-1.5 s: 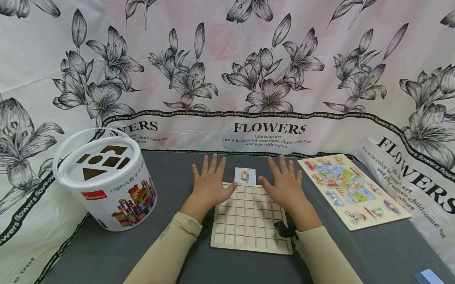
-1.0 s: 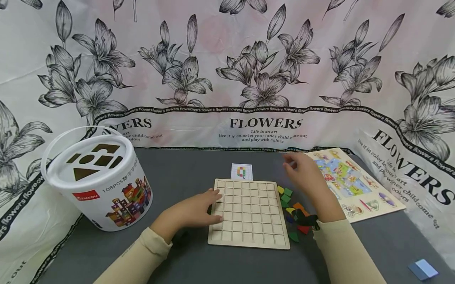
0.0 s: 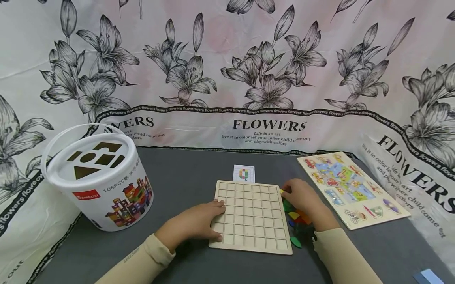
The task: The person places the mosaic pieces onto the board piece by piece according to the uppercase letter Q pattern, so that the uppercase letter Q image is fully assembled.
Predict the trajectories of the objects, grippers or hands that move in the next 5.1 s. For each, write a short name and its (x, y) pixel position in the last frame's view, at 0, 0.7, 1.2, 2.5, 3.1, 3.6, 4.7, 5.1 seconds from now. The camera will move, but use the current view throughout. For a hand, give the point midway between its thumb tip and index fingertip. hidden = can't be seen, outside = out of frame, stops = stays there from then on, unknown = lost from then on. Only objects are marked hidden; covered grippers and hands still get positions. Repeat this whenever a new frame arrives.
yellow quarter-circle tile: (282, 192) (240, 186) (238, 192) stops
red square tile: (305, 233) (305, 233) (305, 233) (305, 233) (304, 232) (256, 192) (247, 194) (247, 193)
right hand: (284, 193) (245, 182) (241, 190) (302, 220) (306, 233) (263, 190) (250, 193) (275, 177)

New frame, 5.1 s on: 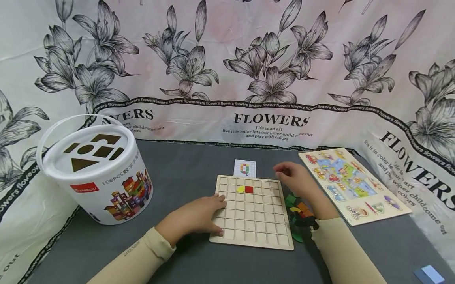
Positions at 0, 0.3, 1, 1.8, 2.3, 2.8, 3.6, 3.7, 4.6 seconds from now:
yellow quarter-circle tile: (295, 210) (295, 210) (293, 210) (257, 188) stops
green square tile: (297, 193) (297, 193) (297, 193) (297, 193) (297, 193) (297, 193) (297, 192) (298, 192) (260, 194)
right hand: (277, 173) (292, 198) (295, 211) (263, 187) (262, 189) (287, 168) (299, 192) (300, 193) (265, 191)

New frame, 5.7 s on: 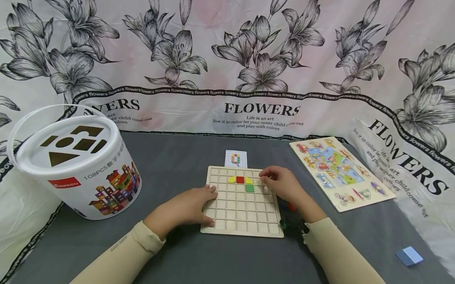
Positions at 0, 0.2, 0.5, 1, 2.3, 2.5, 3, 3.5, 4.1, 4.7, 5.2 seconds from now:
green square tile: (281, 188) (281, 188) (281, 187) (281, 187) (250, 196) stops
orange square tile: (294, 197) (294, 197) (294, 197) (294, 197) (294, 197) (294, 197) (294, 197) (293, 197) (292, 198) (234, 183) (232, 186)
right hand: (265, 177) (281, 177) (284, 186) (284, 187) (254, 194) (254, 195) (288, 181) (295, 197) (296, 196) (240, 182) (236, 184)

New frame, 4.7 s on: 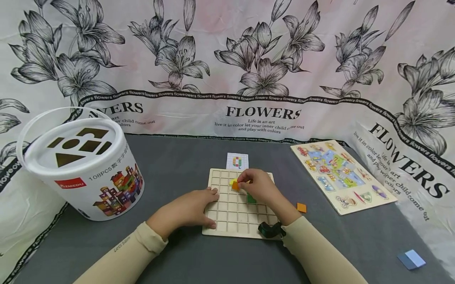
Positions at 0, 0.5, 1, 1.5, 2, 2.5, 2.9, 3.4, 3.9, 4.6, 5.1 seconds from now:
orange square tile: (301, 207) (301, 207) (301, 207) (301, 207) (301, 207) (303, 207) (297, 197) (237, 192) (232, 196) stops
right hand: (242, 184) (237, 186) (237, 187) (256, 176) (303, 200) (305, 206) (299, 197) (242, 190) (238, 195) (257, 180) (284, 197)

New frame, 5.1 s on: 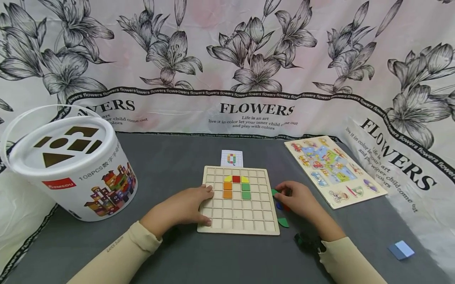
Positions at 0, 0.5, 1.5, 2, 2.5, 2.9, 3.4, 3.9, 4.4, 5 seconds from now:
green quarter-circle tile: (274, 192) (275, 192) (243, 199) (226, 203) stops
red square tile: (286, 206) (286, 206) (286, 206) (286, 206) (286, 206) (286, 206) (286, 206) (286, 205) (287, 197) (238, 199)
right hand: (278, 193) (277, 193) (226, 202) (230, 204) (230, 202) (231, 202) (265, 174) (286, 203) (286, 199) (242, 197)

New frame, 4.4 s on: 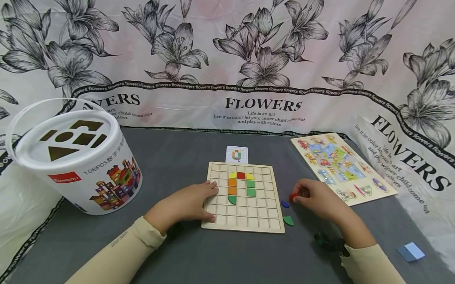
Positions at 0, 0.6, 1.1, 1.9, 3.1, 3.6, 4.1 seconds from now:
red square tile: (294, 196) (242, 196) (242, 200) stops
green quarter-circle tile: (288, 220) (288, 220) (288, 220) (288, 220) (252, 201) stops
right hand: (292, 197) (247, 195) (245, 199) (286, 206) (257, 200) (254, 198) (257, 203)

